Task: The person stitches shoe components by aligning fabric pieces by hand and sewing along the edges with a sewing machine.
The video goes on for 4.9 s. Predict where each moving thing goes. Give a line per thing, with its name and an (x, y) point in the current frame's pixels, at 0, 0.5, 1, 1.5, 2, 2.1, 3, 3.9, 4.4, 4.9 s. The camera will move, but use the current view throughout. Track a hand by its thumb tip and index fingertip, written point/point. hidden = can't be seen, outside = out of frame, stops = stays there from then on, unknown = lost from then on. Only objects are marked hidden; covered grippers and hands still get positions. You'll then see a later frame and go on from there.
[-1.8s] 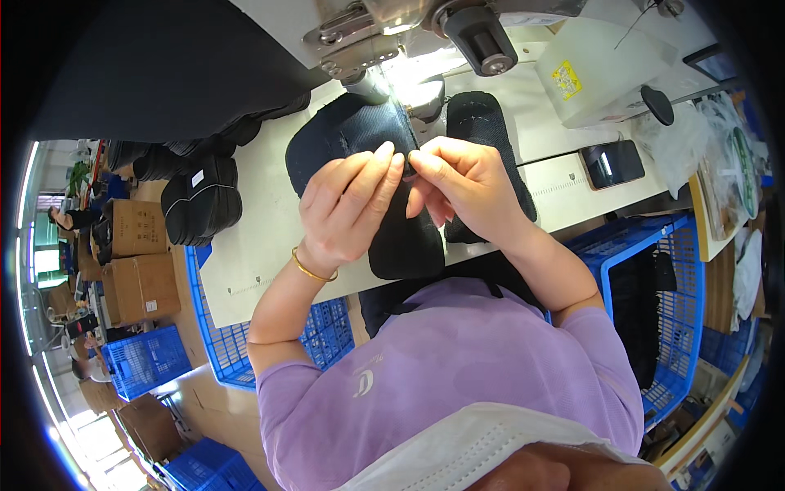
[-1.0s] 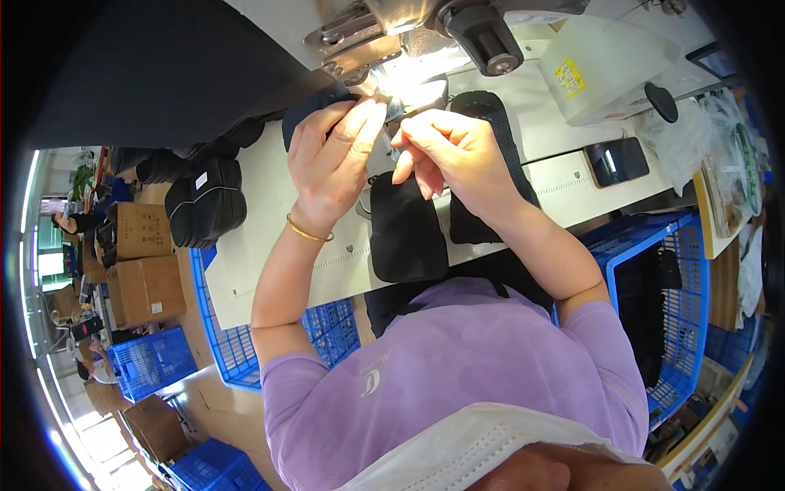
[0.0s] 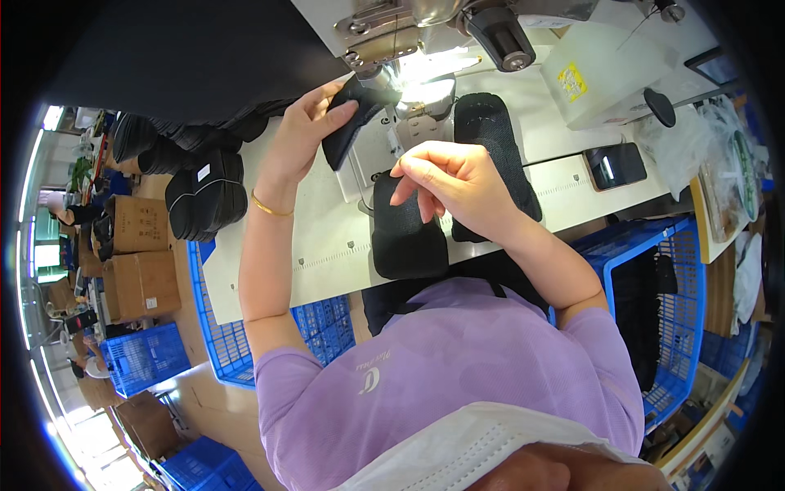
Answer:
black stitched shoe tongue: (348, 113) (370, 139) (374, 140) (377, 143) hidden hidden hidden hidden hidden hidden
black leather tongue piece: (408, 230) (408, 230) (408, 230) (408, 230) (408, 230) (403, 221) (382, 184) (365, 154) (366, 127) (365, 121)
black mesh tongue piece: (497, 160) (497, 160) (497, 160) (497, 160) (466, 213) (459, 204) hidden hidden hidden hidden
left hand: (346, 99)/(349, 86) (371, 146)/(370, 118) (376, 148)/(374, 122) (334, 114)/(352, 104) (394, 201)/(368, 164) (411, 227)/(380, 183) (359, 160)/(355, 144) (362, 145)/(347, 115) (351, 86)/(347, 69) (344, 81)/(341, 71)
right hand: (407, 164)/(399, 181) (399, 168)/(394, 183) (410, 165)/(400, 177) (479, 176)/(497, 146) (470, 222)/(489, 173) (464, 207)/(483, 171) (446, 200)/(441, 193) (431, 198)/(425, 188) (421, 133)/(417, 140) (416, 133)/(408, 138)

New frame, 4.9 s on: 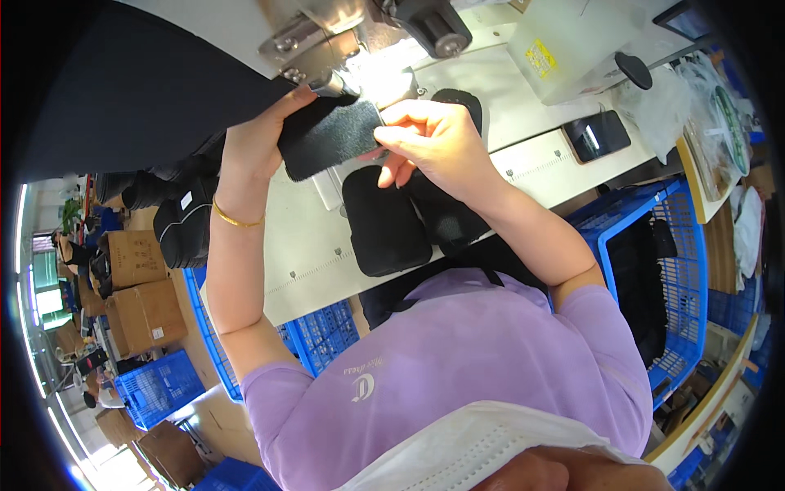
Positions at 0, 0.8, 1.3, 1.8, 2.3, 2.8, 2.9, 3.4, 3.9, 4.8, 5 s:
black leather tongue piece: (329, 130) (336, 123) (320, 111) (302, 97) (292, 99) (328, 137) (319, 124) (330, 136) (331, 156) (279, 131) (260, 135)
black mesh tongue piece: hidden hidden hidden hidden hidden (343, 158) (358, 159) hidden hidden hidden hidden
left hand: (308, 91)/(304, 82) (352, 156)/(362, 135) (340, 162)/(348, 129) (347, 138)/(347, 112) (351, 135)/(352, 113) (326, 146)/(338, 114) (340, 161)/(356, 127) (361, 175)/(370, 142) (366, 190)/(380, 173) (348, 141)/(350, 118) (343, 129)/(346, 104)
right hand: (383, 134)/(376, 139) (370, 183)/(344, 139) (355, 183)/(329, 130) (353, 168)/(328, 109) (360, 168)/(333, 115) (365, 168)/(345, 130) (364, 173)/(339, 151) (400, 162)/(379, 161) (393, 170)/(400, 189) (380, 121)/(373, 144) (389, 131)/(380, 149)

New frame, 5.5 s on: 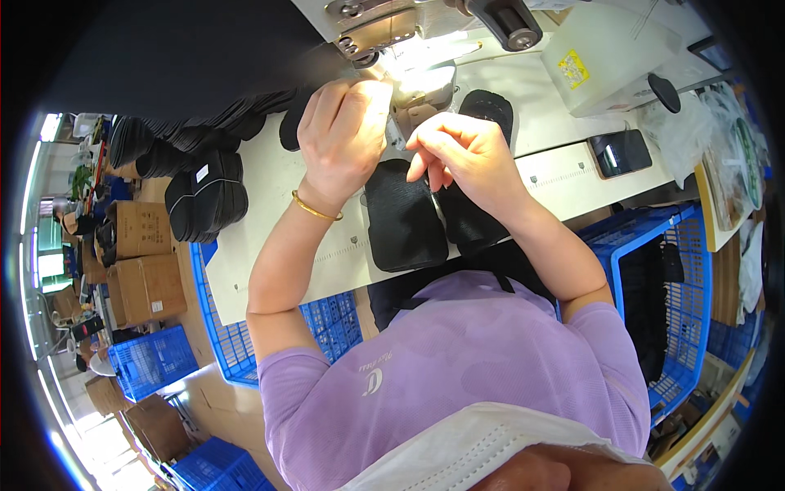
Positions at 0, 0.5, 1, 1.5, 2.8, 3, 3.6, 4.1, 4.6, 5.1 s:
black leather tongue piece: (297, 120) (368, 133) (373, 124) (348, 93) hidden hidden hidden hidden hidden hidden
black mesh tongue piece: hidden (383, 146) hidden hidden (392, 213) (399, 221) hidden hidden hidden hidden
black leather tongue piece: (405, 217) (405, 217) (405, 217) (405, 217) (405, 217) (405, 217) (405, 217) (407, 216) (373, 203) (363, 183)
black mesh tongue piece: (470, 215) hidden hidden hidden hidden hidden (474, 189) (472, 192) (448, 207) (382, 168)
left hand: (375, 115)/(382, 90) (336, 139)/(358, 106) (397, 171)/(410, 135) (387, 123)/(397, 100) (379, 220)/(365, 180) (385, 223)/(372, 184) (390, 174)/(344, 138) (414, 212)/(379, 167) (381, 184)/(374, 165) (347, 176)/(333, 153)
right hand: (423, 136)/(415, 152) (403, 169)/(396, 175) (414, 168)/(401, 176) (405, 126)/(390, 141) (425, 193)/(418, 161) (431, 198)/(425, 164) (493, 162)/(516, 134) (479, 161)/(502, 125) (438, 190)/(428, 179) (440, 203)/(441, 197)

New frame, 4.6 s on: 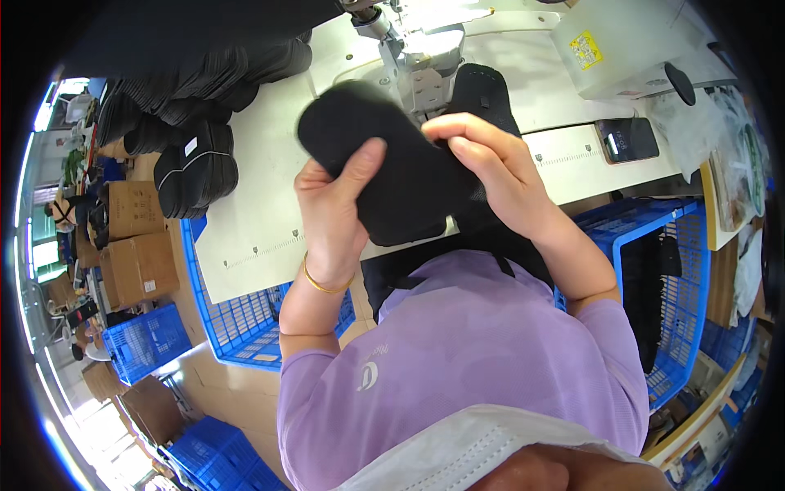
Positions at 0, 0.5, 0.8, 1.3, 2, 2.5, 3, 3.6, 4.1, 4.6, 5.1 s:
black leather tongue piece: (374, 160) (362, 141) (355, 108) (366, 62) (399, 49) (376, 30) (363, 15) (348, 15) (364, 44) (347, 63) (394, 74)
black mesh tongue piece: (454, 178) (381, 134) hidden hidden hidden hidden hidden hidden hidden hidden hidden
left hand: (380, 151)/(373, 130) (343, 142)/(328, 117) (359, 98)/(342, 76) (353, 34)/(341, 25) (394, 98)/(387, 64) (376, 119)/(394, 80) (375, 97)/(388, 61) (387, 82)/(390, 58) (343, 72)/(360, 34) (395, 121)/(409, 76) (398, 131)/(411, 115)
right hand: (442, 159)/(431, 147) (443, 174)/(445, 167) (442, 150)/(430, 145) (432, 84)/(418, 101) (419, 105)/(398, 89) (395, 139)/(371, 83) (385, 122)/(362, 70) (391, 117)/(368, 68) (398, 106)/(380, 74) (423, 121)/(393, 106) (439, 127)/(424, 144)

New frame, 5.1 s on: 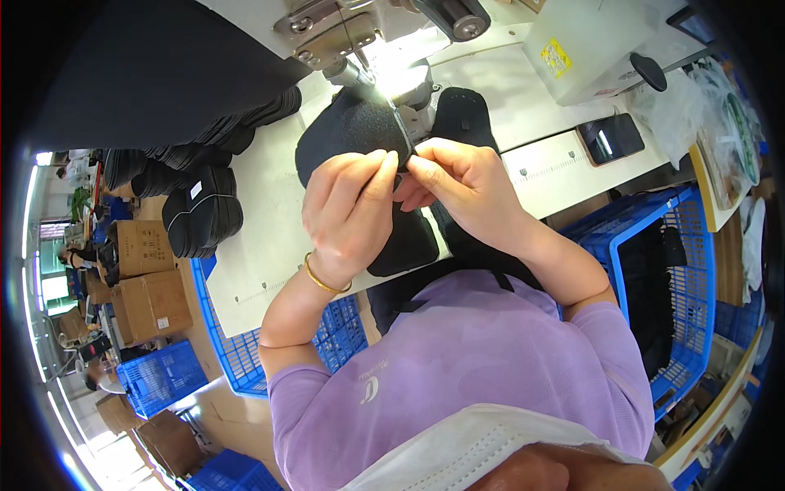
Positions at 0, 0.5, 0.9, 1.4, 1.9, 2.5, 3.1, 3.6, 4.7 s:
black leather tongue piece: (352, 133) (345, 138) (348, 135) (349, 132) (314, 117) (286, 124) (346, 125) (334, 113) (332, 108)
black mesh tongue piece: hidden hidden hidden hidden hidden hidden (362, 130) hidden (392, 125)
left hand: (380, 168)/(388, 153) (381, 176)/(394, 165) (381, 178)/(390, 157) (383, 167)/(391, 152) (364, 142)/(374, 120) (362, 123)/(362, 96) (324, 144)/(337, 104) (364, 154)/(379, 121) (371, 138)/(380, 104)
right hand: (415, 161)/(405, 177) (409, 161)/(420, 187) (414, 161)/(416, 187) (413, 160)/(428, 185) (398, 124)/(398, 148) (402, 128)/(393, 148) (382, 144)/(369, 145) (375, 154)/(370, 164) (390, 133)/(369, 137)

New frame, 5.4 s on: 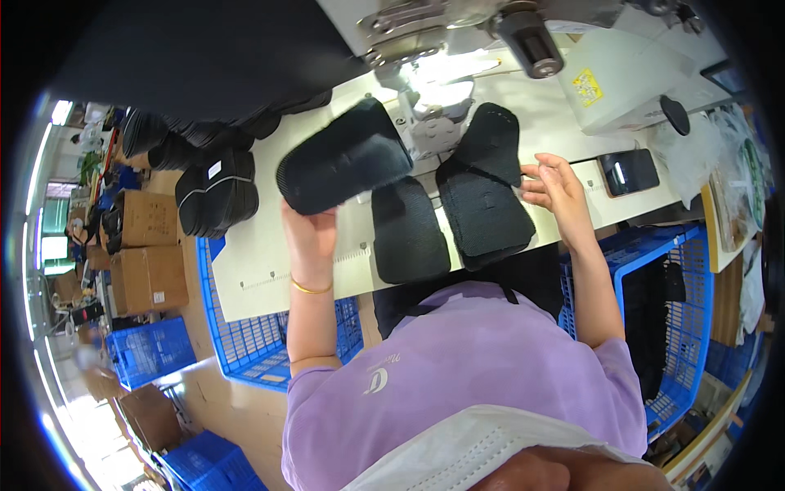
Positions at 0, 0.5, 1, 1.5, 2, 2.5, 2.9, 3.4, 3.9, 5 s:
black mesh tongue piece: (345, 157) (371, 207) (373, 208) (393, 173) (386, 120) (388, 114) (378, 95) (346, 81) (344, 95) (377, 149)
black mesh tongue piece: (489, 145) (491, 121) (482, 181) (480, 222) stops
left hand: (304, 189)/(312, 165) (314, 232)/(330, 206) (315, 233)/(333, 206) (330, 163)/(358, 144) (356, 77)/(376, 72) (347, 76)/(354, 69) (392, 144)/(409, 124) (388, 127)/(402, 101) (409, 138)/(414, 104) (436, 188)/(444, 168)
right hand: (541, 166)/(534, 156) (519, 148)/(520, 126) (524, 201)/(519, 176) (451, 190)/(444, 187) (441, 129)/(435, 151) (439, 130)/(436, 150) (437, 121)/(434, 148) (437, 125)/(423, 141) (434, 136)/(421, 153) (464, 157)/(450, 176)

